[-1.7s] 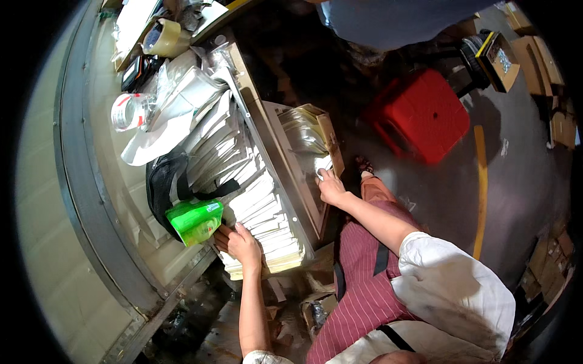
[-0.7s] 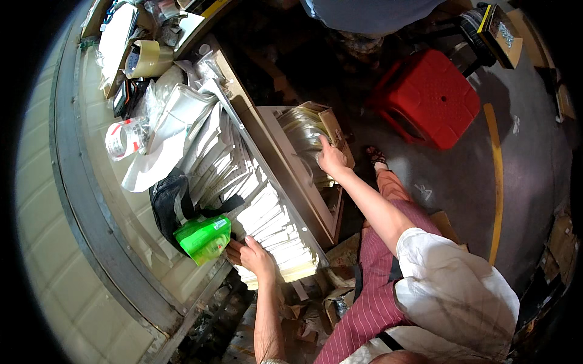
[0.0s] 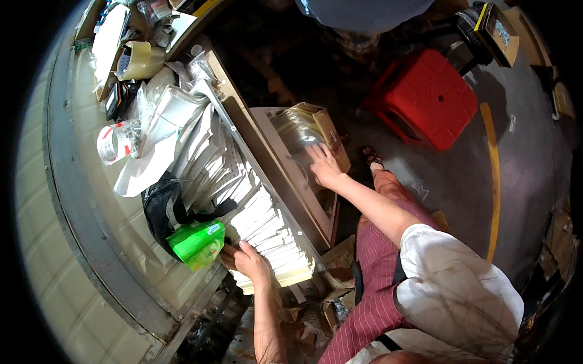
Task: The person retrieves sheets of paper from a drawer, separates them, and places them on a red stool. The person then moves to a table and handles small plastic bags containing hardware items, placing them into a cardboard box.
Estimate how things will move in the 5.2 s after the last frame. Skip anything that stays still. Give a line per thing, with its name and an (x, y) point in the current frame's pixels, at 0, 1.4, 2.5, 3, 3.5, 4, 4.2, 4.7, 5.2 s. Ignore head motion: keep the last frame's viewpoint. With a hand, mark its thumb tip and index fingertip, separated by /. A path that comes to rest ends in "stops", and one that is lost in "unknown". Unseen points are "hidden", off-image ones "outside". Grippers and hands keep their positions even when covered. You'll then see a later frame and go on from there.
left hand: (241, 241)/(244, 249) (301, 159)/(286, 151) (303, 170)/(291, 169) (302, 169)/(292, 164) (306, 167)/(295, 165) (308, 164)/(291, 163) (302, 165)/(286, 164) (303, 171)/(297, 167) (301, 169)/(294, 163)
right hand: (317, 175)/(315, 166) (329, 182)/(321, 171) (343, 182)/(330, 174) (341, 183)/(330, 175) (335, 178)/(324, 167) (329, 157)/(323, 147) (326, 163)/(322, 151) (331, 188)/(325, 170) (329, 159)/(320, 147)

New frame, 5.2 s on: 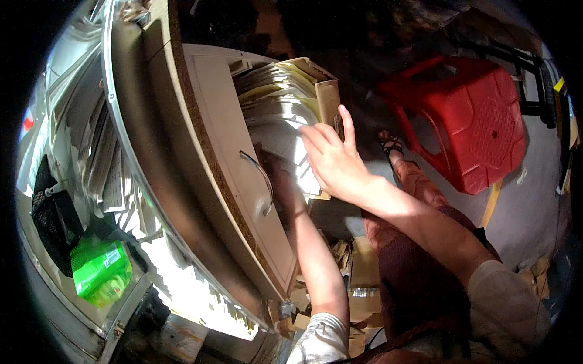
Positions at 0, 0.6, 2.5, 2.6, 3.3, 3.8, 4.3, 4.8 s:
left hand: (270, 157)/(262, 145) (280, 145)/(281, 143) (282, 157)/(279, 149) (281, 157)/(278, 149) (276, 123)/(268, 133) (268, 118)/(276, 124) (279, 117)/(288, 122) (278, 113)/(292, 121)
right hand: (315, 159)/(307, 136) (325, 148)/(303, 129) (317, 175)/(305, 154) (316, 175)/(304, 154) (320, 176)/(309, 155) (323, 174)/(313, 155) (325, 170)/(315, 155) (325, 168)/(316, 155)

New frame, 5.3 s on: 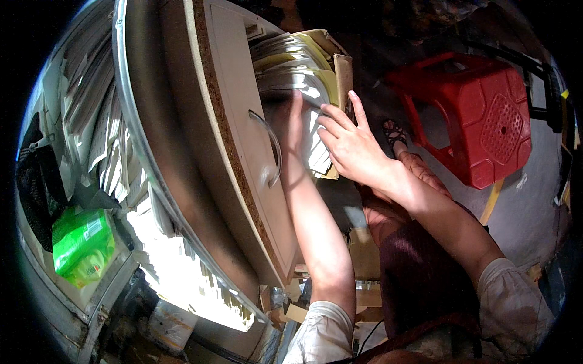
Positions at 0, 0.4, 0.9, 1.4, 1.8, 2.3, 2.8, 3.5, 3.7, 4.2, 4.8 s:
white printed label sheet: hidden hidden hidden hidden hidden hidden hidden (293, 120) (298, 131) (318, 171) (321, 171)
left hand: (295, 88)/(304, 98) (289, 108)/(292, 109) (292, 108)/(294, 111) (291, 115)/(293, 119) (287, 117)/(287, 121) (301, 121)/(296, 115) (297, 120)/(291, 114) (294, 111)/(294, 106) (295, 119)/(296, 113) (297, 128)/(297, 120) (297, 137)/(297, 127)
right hand: (334, 146)/(326, 133) (334, 145)/(327, 135) (334, 145)/(328, 132) (333, 146)/(324, 128) (331, 144)/(317, 122) (326, 136)/(313, 119) (314, 112)/(308, 98) (308, 142)/(315, 140) (316, 177)/(322, 170) (344, 245)/(346, 237) (358, 237)/(360, 231)

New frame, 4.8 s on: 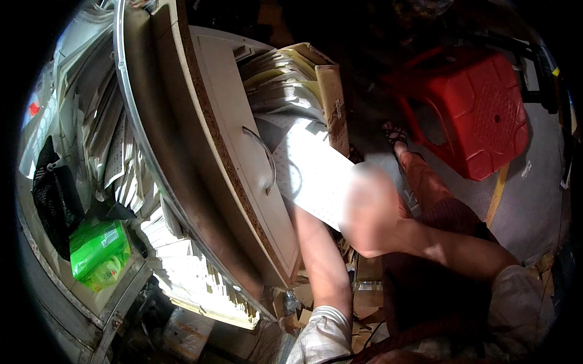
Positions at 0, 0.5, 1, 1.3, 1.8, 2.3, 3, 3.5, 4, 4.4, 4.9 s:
white printed label sheet: (317, 177) (322, 179) (337, 179) (347, 186) (355, 188) (342, 188) (326, 188) (315, 163) (326, 158) (323, 178) (329, 174)
left hand: (294, 147)/(293, 138) (298, 169)/(297, 156) (324, 189)/(323, 173) (324, 187)/(327, 172) (321, 185)/(325, 171) (322, 188)/(314, 173) (287, 160)/(294, 148) (281, 123)/(291, 121) (299, 119)/(301, 120) (300, 137)/(304, 138) (293, 151)/(299, 151)
right hand: (357, 238)/(359, 232) (371, 231)/(375, 226) (392, 223)/(395, 217) (411, 178)/(402, 175) (405, 179)/(399, 182) (329, 112)/(320, 103) (309, 144)/(300, 136) (304, 172)/(295, 155) (298, 163)/(300, 150) (312, 177)/(306, 168) (313, 176)/(308, 163)

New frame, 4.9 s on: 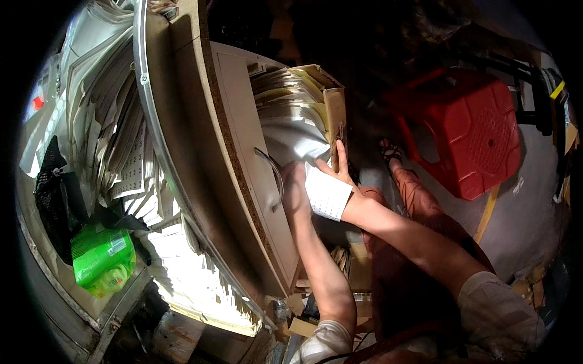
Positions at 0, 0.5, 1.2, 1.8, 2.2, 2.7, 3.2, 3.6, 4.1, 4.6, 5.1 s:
white printed label sheet: (325, 192) (333, 178) (315, 200) (318, 199) (321, 192) (327, 191) (331, 188) (323, 187) (351, 177) (334, 166) (346, 175)
left hand: (292, 168)/(297, 168) (314, 129)/(316, 146) (297, 174)/(300, 174) (296, 170)/(296, 169) (296, 167)/(294, 169) (303, 164)/(300, 162) (303, 164)/(301, 164) (297, 161)/(296, 162) (297, 163)/(297, 167) (292, 161)/(299, 165) (298, 160)/(300, 166)
right hand: (310, 194)/(305, 180) (322, 160)/(310, 152) (316, 187)/(311, 172) (314, 187)/(306, 174) (338, 172)/(328, 168) (312, 169)/(317, 162) (320, 175)/(316, 165) (334, 196)/(327, 180) (359, 151)/(359, 155) (369, 130)/(358, 131) (382, 145)/(380, 136)

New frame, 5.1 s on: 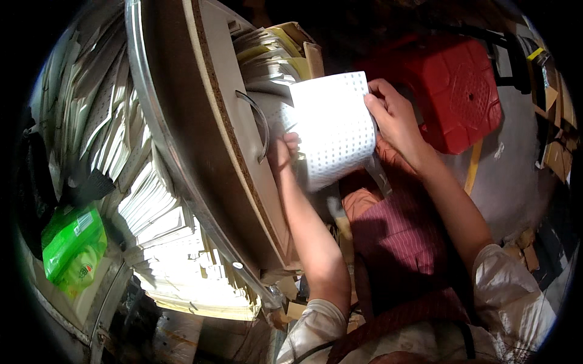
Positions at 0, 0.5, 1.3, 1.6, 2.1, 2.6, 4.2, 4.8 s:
white printed label sheet: (333, 129) (323, 152) (315, 152) (316, 152) (317, 154) (312, 155) (319, 154) (322, 155)
left hand: (281, 123)/(283, 129) (273, 125)/(277, 123) (272, 128)/(270, 124) (274, 127)/(272, 124) (277, 125)/(273, 122) (274, 126)/(272, 124) (270, 126)/(270, 126) (276, 121)/(272, 119)
right hand: (369, 95)/(365, 89) (353, 143)/(353, 136) (289, 121)/(282, 111) (285, 120)/(284, 115) (288, 125)/(282, 114) (283, 122)/(282, 116) (287, 117)/(282, 110) (286, 121)/(284, 112)

